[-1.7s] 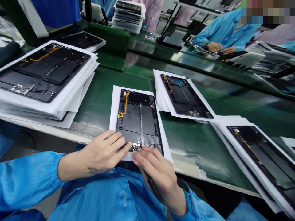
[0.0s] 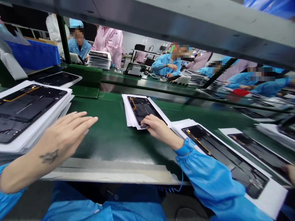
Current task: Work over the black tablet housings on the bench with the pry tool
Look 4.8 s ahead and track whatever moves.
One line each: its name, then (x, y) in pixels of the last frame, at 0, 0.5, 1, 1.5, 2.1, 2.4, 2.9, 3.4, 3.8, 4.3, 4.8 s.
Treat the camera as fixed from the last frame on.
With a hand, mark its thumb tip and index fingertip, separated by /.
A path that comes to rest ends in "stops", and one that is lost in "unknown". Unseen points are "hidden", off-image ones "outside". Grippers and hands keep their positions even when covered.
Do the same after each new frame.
black pry tool: hidden hidden (151, 181) (128, 187) (102, 188) (101, 185) (105, 194) (100, 196) (100, 195) (103, 180) (106, 168)
black tablet housing on white sheet: (145, 111) (141, 107) (115, 143) stops
left hand: (86, 132)/(97, 121) (132, 109)/(134, 114) (98, 141)/(97, 126) (97, 163)/(95, 167) (92, 166)/(93, 161) (88, 168)/(91, 165) (86, 167)/(90, 169) (81, 172)/(88, 166) (79, 179)/(90, 167) (86, 175)/(92, 156) (92, 174)/(96, 152)
right hand: (147, 126)/(141, 127) (141, 117)/(140, 121) (132, 176)/(119, 171) (115, 173)/(108, 168) (100, 170)/(93, 172) (100, 167)/(95, 175) (101, 172)/(93, 167) (97, 176)/(91, 171) (96, 177)/(91, 171) (104, 164)/(93, 159) (105, 168)/(91, 165)

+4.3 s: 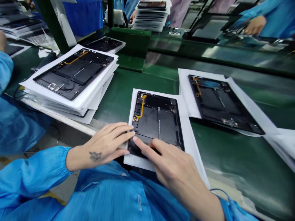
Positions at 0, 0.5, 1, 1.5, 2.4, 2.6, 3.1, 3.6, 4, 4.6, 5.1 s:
black pry tool: (146, 163) (149, 152) (149, 153) (145, 152) (183, 172) (198, 180) (159, 198) (184, 198) (161, 157) (157, 159) (180, 177)
left hand: (127, 150)/(135, 135) (133, 152)/(139, 133) (134, 151)/(138, 133) (134, 152)/(138, 132) (126, 149)/(132, 135) (119, 147)/(127, 144) (121, 152)/(130, 148) (124, 153)/(134, 149) (127, 155)/(138, 149) (118, 155)/(133, 151) (128, 157)/(141, 152)
right hand: (151, 150)/(136, 139) (147, 151)/(132, 142) (146, 152)/(132, 146) (143, 151)/(131, 147) (153, 153)/(147, 140) (196, 172)/(158, 151) (142, 165)/(135, 159) (159, 168)/(153, 163) (145, 149)/(138, 150) (143, 152)/(138, 156) (161, 163)/(155, 164)

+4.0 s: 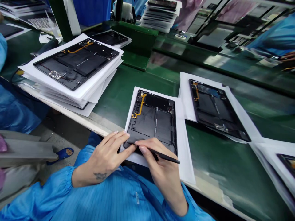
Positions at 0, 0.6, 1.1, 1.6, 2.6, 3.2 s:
black pry tool: (157, 153) (152, 155) (172, 173) (161, 188) (160, 161) (151, 151)
left hand: (123, 150)/(135, 144) (114, 149)/(129, 146) (124, 152)/(137, 148) (131, 154)/(142, 149) (126, 127)/(135, 122) (115, 137)/(125, 138)
right hand: (141, 144)/(135, 146) (140, 148)/(134, 151) (155, 159)/(150, 159) (150, 169)/(143, 165) (150, 153)/(142, 152) (140, 145)/(133, 148)

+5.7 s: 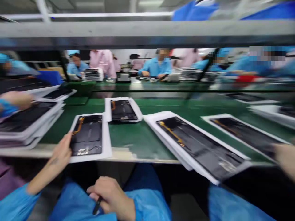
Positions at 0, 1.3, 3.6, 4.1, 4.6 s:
black tablet housing on white sheet: (88, 134) (76, 120) (64, 122) stops
black tablet housing on white sheet: (123, 110) (123, 110) (120, 110) (122, 111) (129, 111)
left hand: (79, 142)/(80, 131) (72, 117)/(69, 115) unknown
right hand: (88, 197)/(88, 194) (95, 136)/(96, 129) (119, 115)/(120, 114) (128, 103)/(131, 102) (131, 108)/(128, 106)

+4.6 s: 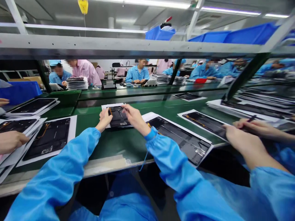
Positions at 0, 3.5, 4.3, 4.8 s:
black tablet housing on white sheet: (181, 139) (132, 112) (133, 109) (125, 114)
left hand: (114, 112)/(112, 108) (111, 121)/(104, 112) (111, 116)/(112, 115) (113, 115)/(113, 112)
right hand: (121, 114)/(118, 112) (137, 109)/(137, 107) (125, 116)/(126, 115) unknown

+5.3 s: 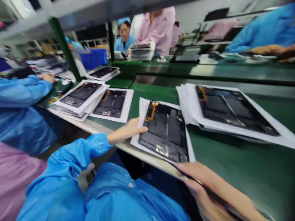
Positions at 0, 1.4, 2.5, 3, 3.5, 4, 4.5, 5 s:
black pry tool: (205, 189) hidden (143, 155) (145, 162) (141, 158) (141, 159) (143, 164) (145, 164)
left hand: (148, 130)/(150, 123) (145, 143)/(146, 147) (140, 142)/(142, 143) (136, 141)/(139, 142) (134, 140)/(136, 143) (137, 139)/(135, 143) (137, 146)/(135, 147) (138, 147)/(137, 146)
right hand: (182, 176)/(176, 170) (165, 156)/(157, 144) (150, 146)/(143, 149) (155, 155)/(143, 145) (151, 150)/(140, 144) (150, 152)/(141, 146) (152, 157)/(142, 147) (151, 157)/(142, 146)

